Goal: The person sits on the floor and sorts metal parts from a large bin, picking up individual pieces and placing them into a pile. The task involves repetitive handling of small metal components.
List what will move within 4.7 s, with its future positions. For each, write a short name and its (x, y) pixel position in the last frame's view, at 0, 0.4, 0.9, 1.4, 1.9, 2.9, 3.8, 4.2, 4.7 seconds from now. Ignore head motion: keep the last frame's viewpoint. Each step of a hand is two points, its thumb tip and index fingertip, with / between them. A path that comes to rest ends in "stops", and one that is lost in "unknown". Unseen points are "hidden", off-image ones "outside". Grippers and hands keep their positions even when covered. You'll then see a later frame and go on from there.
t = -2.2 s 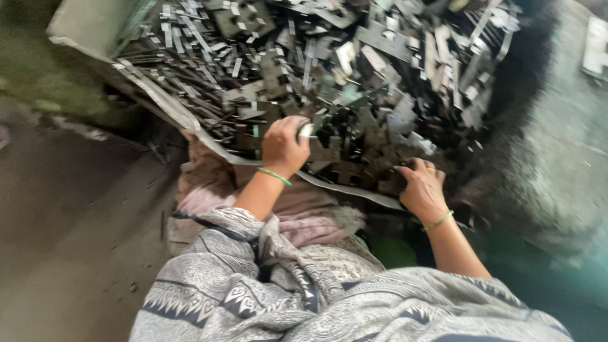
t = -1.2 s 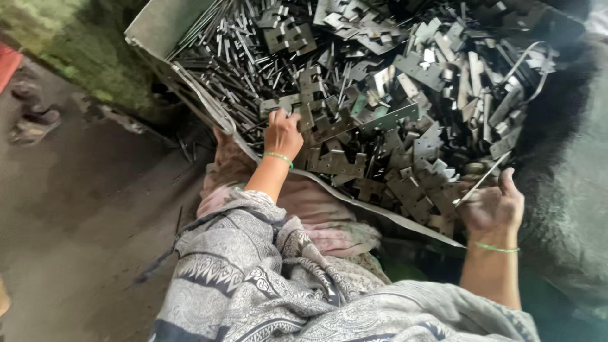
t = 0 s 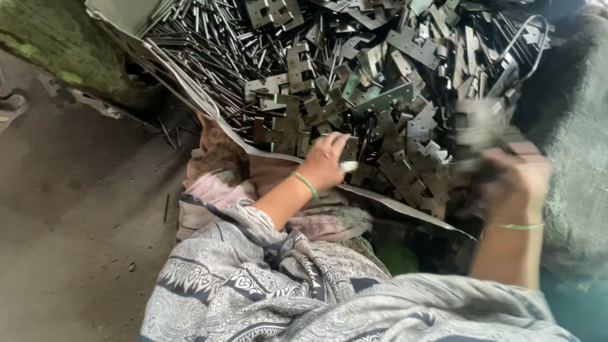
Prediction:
steel hinge leaf: (483, 128) (594, 151) (590, 170) hidden hidden hidden hidden hidden hidden
steel hinge leaf: (480, 123) (592, 149) (580, 166) hidden hidden hidden hidden hidden hidden
steel hinge leaf: (344, 152) (322, 150) (344, 152) (314, 120) (280, 115) (348, 145) (582, 171) hidden hidden
steel hinge leaf: hidden hidden (417, 162) (453, 145) (435, 166) (372, 149) (607, 181) hidden hidden
steel hinge leaf: hidden hidden hidden hidden hidden hidden (294, 118) (239, 76) (289, 100)
steel hinge leaf: hidden hidden hidden hidden hidden hidden hidden (436, 187) (441, 136)
left hand: (349, 165)/(348, 135) (340, 164)/(341, 148) (325, 129)/(332, 140) (307, 143)/(317, 115) (266, 102)/(274, 98) (338, 152)/(342, 144) (310, 121)/(306, 112) (256, 110)/(250, 62) (282, 101)/(286, 96)
right hand: (495, 154)/(500, 142) (581, 173)/(599, 153) (422, 176)/(428, 160) (465, 144)/(464, 137) (448, 153)/(435, 142) (378, 181)/(380, 147) (440, 194)/(439, 155) (450, 187)/(442, 168) (458, 170)/(470, 153)

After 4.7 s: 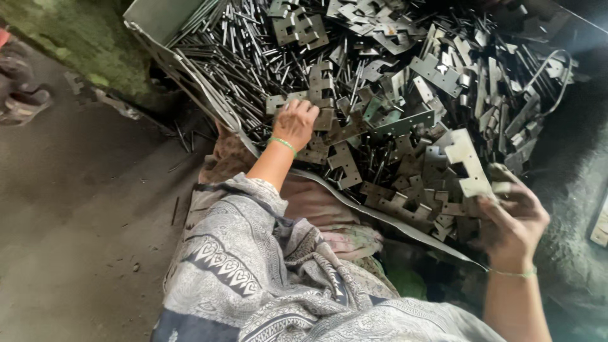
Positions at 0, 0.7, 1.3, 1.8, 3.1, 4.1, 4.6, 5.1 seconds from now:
steel hinge leaf: (315, 118) (327, 157) (409, 168) (529, 178) hidden hidden hidden hidden
steel hinge leaf: (467, 165) (401, 167) (413, 171) (531, 183) hidden hidden hidden hidden
steel hinge leaf: hidden hidden hidden (322, 134) (254, 112) (274, 115) (346, 180) (509, 162)
steel hinge leaf: hidden hidden hidden hidden hidden (421, 178) (366, 201) (512, 166)
steel hinge leaf: hidden hidden hidden hidden hidden (322, 147) (322, 147) (314, 129)
left hand: (308, 118)/(313, 114) (325, 142)/(332, 135) (308, 160)/(310, 138) (287, 145)/(297, 145) (282, 110)/(281, 100) (294, 124)/(297, 120) (349, 178)/(361, 167) (324, 154)/(312, 115)
right hand: (483, 200)/(496, 185) (404, 195)/(409, 169) (429, 195)/(425, 170) (518, 213)/(547, 193) (428, 183)/(437, 155) (453, 192)/(458, 180) (366, 216)/(371, 193) (509, 196)/(523, 178)

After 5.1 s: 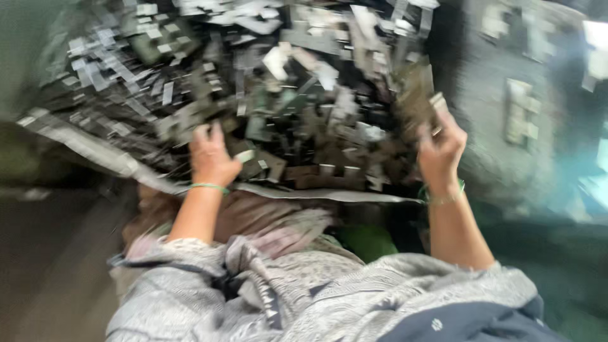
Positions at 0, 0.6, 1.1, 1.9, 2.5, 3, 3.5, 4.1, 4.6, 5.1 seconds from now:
steel hinge leaf: (414, 95) (471, 115) hidden hidden hidden hidden hidden hidden hidden hidden
steel hinge leaf: (418, 98) (476, 116) hidden hidden hidden hidden hidden hidden hidden hidden
steel hinge leaf: (226, 133) (245, 137) (202, 130) (221, 162) (262, 169) (390, 116) (480, 104) hidden hidden hidden
steel hinge leaf: hidden hidden (344, 158) (343, 147) (281, 187) (395, 119) (487, 108) hidden hidden hidden
steel hinge leaf: hidden hidden (218, 174) (218, 174) (218, 174) (218, 174) (275, 157) (108, 160) (225, 145) (217, 153)
left hand: (248, 153)/(218, 118) (257, 147)/(246, 125) (205, 139)/(205, 131) (232, 149)/(235, 139) (257, 162)/(280, 151) (245, 157)/(227, 131) (261, 151)/(255, 146) (189, 134)/(181, 114) (253, 158)/(247, 140) (230, 168)/(232, 155)
right hand: (427, 126)/(432, 104) (366, 165)/(356, 144) (350, 169)/(349, 146) (351, 150)/(344, 132) (299, 201)/(280, 173) (406, 139)/(415, 112) (449, 129)/(441, 105) (381, 160)/(373, 150) (385, 152)/(389, 126) (378, 165)/(370, 149)

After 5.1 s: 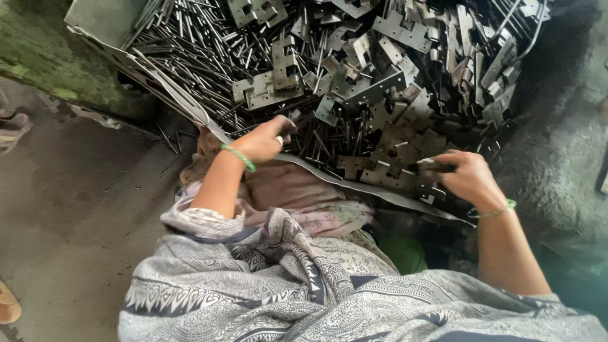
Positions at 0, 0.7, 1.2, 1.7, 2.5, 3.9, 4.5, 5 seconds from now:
steel hinge leaf: (290, 123) (330, 146) (402, 162) outside outside hidden hidden hidden
steel hinge leaf: (432, 166) (347, 174) (408, 161) outside outside hidden hidden hidden
steel hinge leaf: hidden (274, 94) (274, 94) (266, 96) (336, 121) (280, 107) (244, 115) (340, 159)
steel hinge leaf: hidden hidden hidden hidden hidden (438, 144) (399, 153) (355, 178)
left hand: (287, 142)/(291, 131) (349, 136)/(352, 136) (276, 94)/(232, 79) (250, 110)/(233, 86) (348, 143)/(357, 133) (280, 110)/(278, 105) (243, 100)/(247, 92) (334, 151)/(357, 148)
right hand: (437, 173)/(431, 155) (357, 186)/(353, 156) (417, 168)/(407, 138) outside (516, 141)/(520, 124) (448, 147)/(447, 139) (405, 163)/(405, 144) (363, 193)/(354, 166)

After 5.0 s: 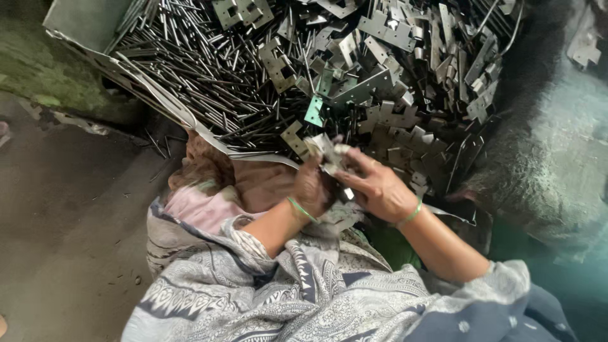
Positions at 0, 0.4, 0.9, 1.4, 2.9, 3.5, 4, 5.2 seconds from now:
steel hinge leaf: (325, 154) (434, 139) (563, 123) (563, 128) hidden hidden hidden hidden
steel hinge leaf: (340, 173) (440, 141) (567, 126) (570, 130) hidden hidden hidden hidden
steel hinge leaf: (296, 141) (296, 141) (303, 143) (252, 112) (323, 153) outside (563, 135) (563, 135)
steel hinge leaf: hidden hidden hidden (372, 115) (340, 148) outside (573, 136) (573, 136)
greenish steel hinge leaf: (319, 98) (319, 98) (319, 98) (319, 98) (319, 98) (320, 95) (314, 91) (299, 101)
steel hinge leaf: hidden hidden hidden hidden (395, 115) (395, 115) (395, 112) (437, 147)
left hand: (320, 146)/(342, 143) (347, 159)/(324, 131) (328, 173)/(322, 160) (256, 110)/(256, 99) (312, 134)/(328, 130) (323, 117)/(304, 104) (304, 108)/(302, 104) (311, 102)/(308, 99)
right hand: (350, 188)/(339, 161) (439, 159)/(444, 137) (530, 134)/(526, 117) (380, 137)/(376, 108) (349, 166)/(342, 128) (570, 131)/(603, 98) (418, 125)/(413, 103) (444, 135)/(426, 123)

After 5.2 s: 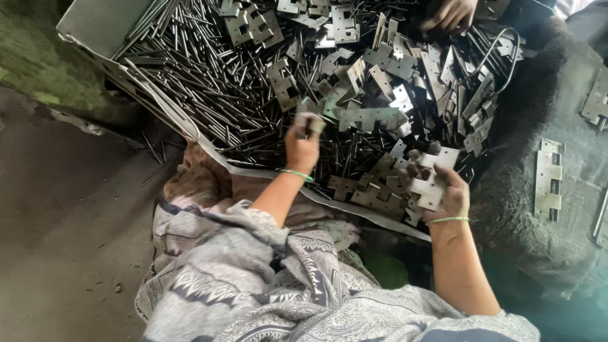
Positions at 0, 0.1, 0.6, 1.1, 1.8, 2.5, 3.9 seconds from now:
greenish steel hinge leaf: (306, 119) (281, 116) (330, 149) (604, 145) (567, 195) hidden hidden
steel hinge leaf: (432, 176) (425, 174) (343, 164) outside (582, 198) hidden hidden
steel hinge leaf: hidden hidden hidden hidden (318, 136) (251, 115) (271, 131)
steel hinge leaf: hidden hidden hidden hidden (398, 111) (400, 144) (409, 168)
left hand: (317, 120)/(314, 118) (291, 110)/(295, 110) (345, 151)/(354, 147) (308, 115)/(322, 92) (305, 132)/(308, 122) (261, 107)/(258, 100) (279, 119)/(282, 122)
right hand: (439, 165)/(423, 152) (425, 171)/(418, 153) (357, 193)/(347, 158) (571, 181)/(602, 154) (404, 134)/(400, 110) (418, 155)/(420, 136) (418, 181)/(416, 162)

